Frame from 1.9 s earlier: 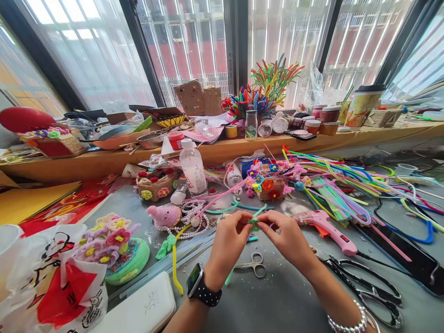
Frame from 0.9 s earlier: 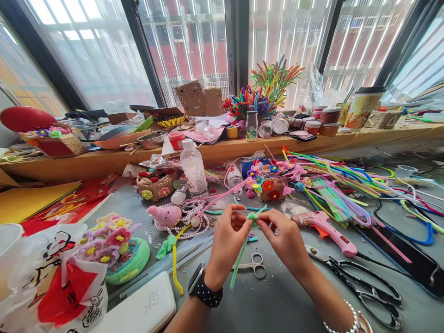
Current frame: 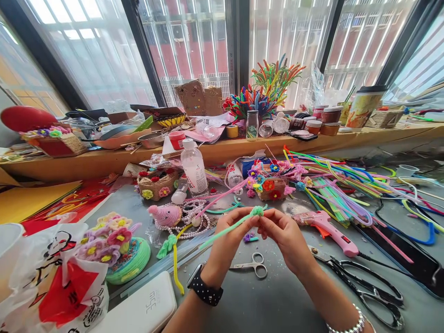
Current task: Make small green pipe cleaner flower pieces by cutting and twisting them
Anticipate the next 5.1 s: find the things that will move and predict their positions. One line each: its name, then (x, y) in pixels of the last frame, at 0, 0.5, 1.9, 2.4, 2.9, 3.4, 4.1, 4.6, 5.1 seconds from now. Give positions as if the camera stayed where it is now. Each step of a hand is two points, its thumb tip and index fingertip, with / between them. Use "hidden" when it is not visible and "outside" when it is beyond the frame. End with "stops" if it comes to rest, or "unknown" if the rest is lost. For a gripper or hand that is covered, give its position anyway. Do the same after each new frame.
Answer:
green pipe cleaner flower piece with stem: (254, 214) (252, 216) (251, 218) (253, 216) (255, 215) (257, 214) (261, 217) (261, 217) (264, 224)
left hand: (258, 218)/(259, 212) (256, 220)/(254, 218) (251, 225)/(254, 225) (257, 222)/(255, 220) (256, 222)/(253, 218) (255, 221)/(256, 219) (257, 221)/(260, 217) (262, 222)/(256, 216) (264, 227)/(259, 225)
right hand: (261, 218)/(259, 221) (262, 219)/(256, 220) (260, 224)/(255, 226) (261, 221)/(259, 226) (260, 221)/(256, 222) (262, 223)/(256, 223) (264, 216)/(260, 222) (265, 218)/(265, 222) (268, 220)/(269, 230)

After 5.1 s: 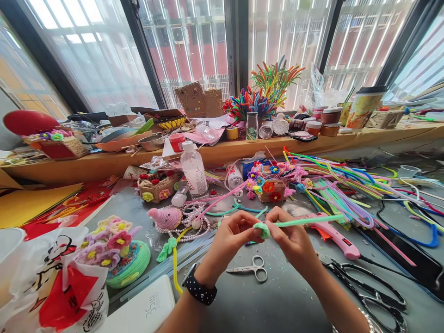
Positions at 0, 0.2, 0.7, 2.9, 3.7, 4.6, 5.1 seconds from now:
green pipe cleaner flower piece with stem: (264, 228) (263, 231) (261, 240) (265, 231) (267, 242) (269, 238) (272, 238)
left hand: (264, 230)/(259, 228) (262, 233)/(260, 232) (260, 241)/(256, 238) (247, 211)/(275, 226) (267, 227)/(277, 279) (280, 239)/(277, 286) (282, 238)/(281, 291)
right hand: (268, 223)/(268, 233) (268, 227)/(271, 243) (265, 232)/(278, 250) (262, 216)/(263, 228) (278, 210)/(277, 223) (278, 205)/(280, 219) (276, 206)/(278, 220)

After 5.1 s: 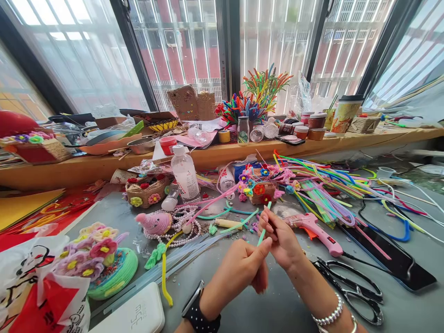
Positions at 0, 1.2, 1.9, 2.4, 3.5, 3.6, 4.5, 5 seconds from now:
green pipe cleaner flower piece with stem: (261, 240) (245, 243) (239, 229) (264, 210) (259, 211) (258, 211) (231, 251) (240, 262)
yellow pipe cleaner: (164, 268) (164, 268) (164, 268) (164, 268) (164, 268) (164, 268) (172, 278) (199, 226)
left hand: (270, 239)/(269, 291) (242, 221)/(250, 207) (239, 219)/(247, 210) (229, 215)/(227, 200) (154, 250)/(156, 254) (160, 254)/(163, 253) (166, 248)/(175, 244) (184, 244)/(187, 241)
right hand: (265, 208)/(267, 221) (270, 228)/(244, 239) (247, 233)/(251, 249) (274, 207)/(271, 227) (265, 213)/(254, 226) (264, 214)/(254, 227) (230, 254)/(242, 272) (233, 248)/(231, 245)

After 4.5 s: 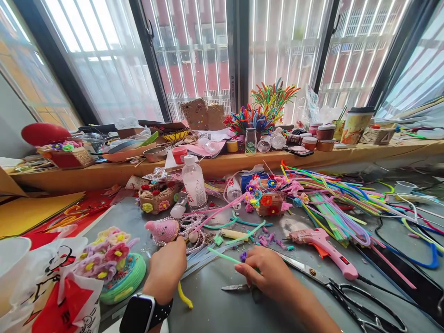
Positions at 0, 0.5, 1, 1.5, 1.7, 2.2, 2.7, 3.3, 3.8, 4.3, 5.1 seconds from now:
green pipe cleaner flower piece with stem: (237, 263) (247, 274) stops
yellow pipe cleaner: (180, 286) (208, 235) (250, 248) (256, 258) (234, 244) (224, 224) (223, 272) (232, 251) (224, 226) (225, 227) (224, 231)
left hand: (174, 254)/(182, 251) (192, 251)/(195, 249) (256, 251)/(253, 259) (260, 260)/(253, 269) (241, 232)/(240, 240) (228, 226)/(231, 230) (241, 235)/(246, 241) (233, 225)/(233, 231) (224, 221)/(226, 222) (242, 231)/(241, 236) (250, 236)/(251, 241)
right hand: (236, 266)/(247, 286) (239, 259)/(237, 256) (265, 227)/(259, 232) (286, 217)/(282, 225) (269, 224)/(261, 235) (252, 246)/(245, 247) (249, 245)/(249, 247) (260, 230)/(250, 237) (251, 240)/(248, 244) (252, 240)/(252, 244) (258, 234)/(255, 238)

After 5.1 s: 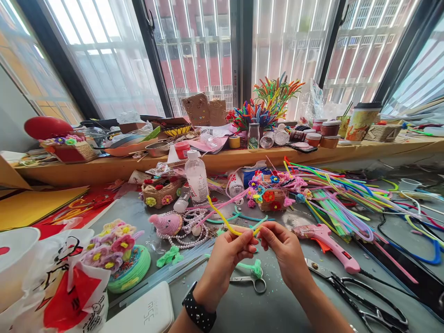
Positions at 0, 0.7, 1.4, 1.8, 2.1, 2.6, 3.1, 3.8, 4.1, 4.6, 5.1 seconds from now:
yellow pipe cleaner: (228, 225) (228, 226) (231, 222) (226, 221) (227, 218) (229, 216) (225, 214) (225, 214) stops
left hand: (254, 231)/(254, 235) (253, 229)/(253, 235) (256, 231)/(255, 238) (255, 233)/(252, 234) (253, 235)/(253, 236) (251, 236)/(251, 236) (246, 226)/(246, 229) (247, 228)/(247, 232) (249, 228)/(250, 233) (251, 229)/(249, 236) (251, 229)/(248, 237)
right hand: (262, 229)/(259, 232) (261, 230)/(258, 232) (265, 225)/(260, 242) (258, 232)/(253, 233) (258, 233)/(251, 233) (255, 240)/(248, 235) (261, 230)/(252, 228) (255, 239)/(250, 233) (256, 240)/(251, 239) stops

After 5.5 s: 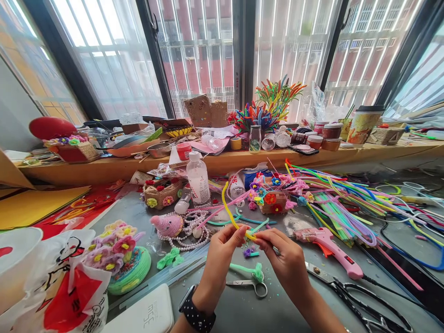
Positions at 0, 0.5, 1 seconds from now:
left hand: (247, 229)/(249, 230) (247, 228)/(249, 231) (238, 223)/(244, 221)
right hand: (261, 241)/(254, 240) (260, 239)/(255, 234) (271, 229)/(267, 231)

